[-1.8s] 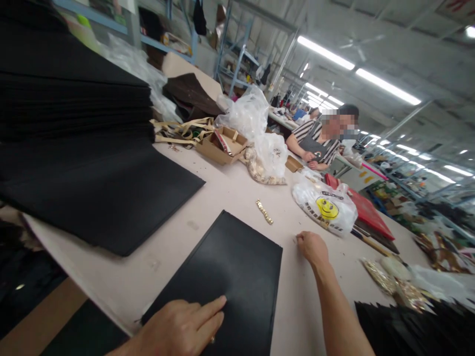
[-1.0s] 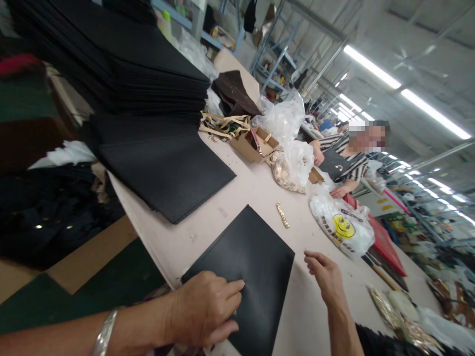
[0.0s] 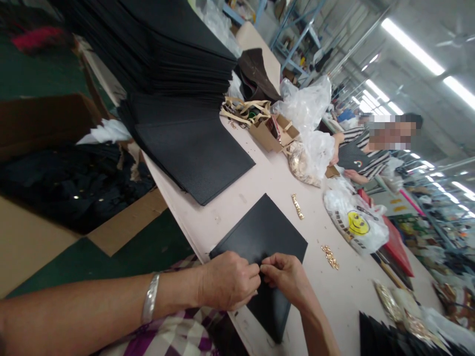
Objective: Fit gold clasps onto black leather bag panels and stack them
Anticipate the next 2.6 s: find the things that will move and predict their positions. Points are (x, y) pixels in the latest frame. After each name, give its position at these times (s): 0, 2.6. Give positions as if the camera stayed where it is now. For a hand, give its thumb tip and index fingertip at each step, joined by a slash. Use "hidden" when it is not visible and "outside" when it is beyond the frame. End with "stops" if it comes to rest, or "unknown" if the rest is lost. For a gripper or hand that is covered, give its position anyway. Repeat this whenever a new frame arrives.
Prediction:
left hand: (255, 294)/(251, 286) (271, 308)/(282, 297)
right hand: (262, 266)/(262, 270) outside/(326, 330)

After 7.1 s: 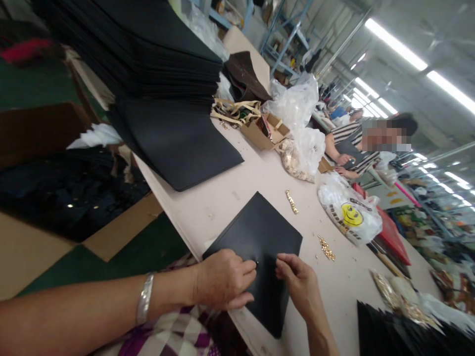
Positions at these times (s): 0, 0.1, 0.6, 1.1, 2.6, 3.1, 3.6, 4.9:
black leather panel: (258, 257) (258, 258) (256, 256) (257, 253) outside hidden hidden hidden
handful of gold clasps: hidden hidden hidden hidden hidden hidden (259, 276) (148, 203)
right hand: (280, 260)/(278, 259) (262, 263)/(259, 265) (258, 263)/(256, 266) (260, 262)/(259, 264) outside unknown

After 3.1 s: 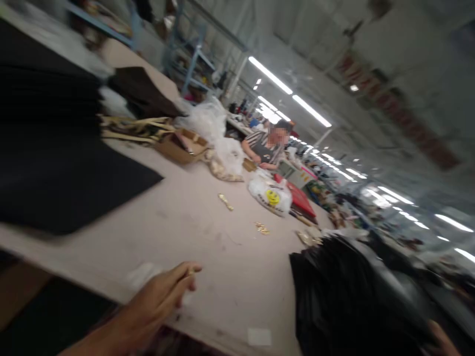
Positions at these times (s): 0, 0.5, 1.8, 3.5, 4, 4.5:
black leather panel: (70, 183) (70, 183) (70, 183) hidden (178, 239) (184, 255)
handful of gold clasps: hidden (187, 276) outside hidden hidden hidden
small gold clasp: hidden hidden hidden (128, 245) (195, 246) (203, 250)

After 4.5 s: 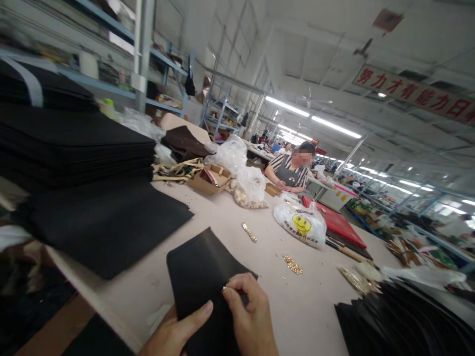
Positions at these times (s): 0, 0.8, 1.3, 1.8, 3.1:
black leather panel: (208, 292) (200, 323) (201, 300) (236, 318) (233, 323)
small gold clasp: (224, 289) (215, 304) (218, 306) hidden (229, 323)
right hand: (231, 287)/(229, 295) (220, 303)/(217, 310) (222, 301)/(227, 301) unknown

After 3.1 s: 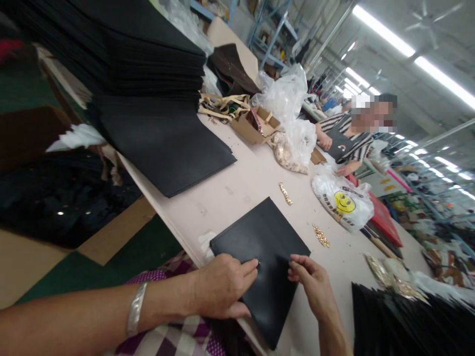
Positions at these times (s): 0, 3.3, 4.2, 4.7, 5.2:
black leather panel: (171, 150) (171, 150) (171, 150) (177, 187) (184, 231)
handful of gold clasps: hidden (258, 274) (121, 213) (118, 224) (115, 237)
left hand: (248, 318)/(256, 275) (252, 284)/(268, 275) (142, 207)/(146, 210) unknown

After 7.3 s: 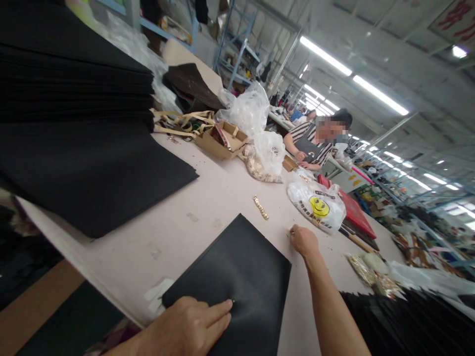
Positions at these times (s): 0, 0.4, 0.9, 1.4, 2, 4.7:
black leather panel: (234, 292) (236, 301) (236, 304) (234, 304) (232, 299) hidden
left hand: outside/(229, 324) outside/(232, 323) outside/(223, 333) outside/(219, 336) outside/(220, 335) (214, 330)/(227, 326)
right hand: (296, 235)/(292, 232) (282, 257)/(277, 253) (249, 307)/(245, 304) (236, 305)/(235, 309) (236, 305)/(235, 310) unknown

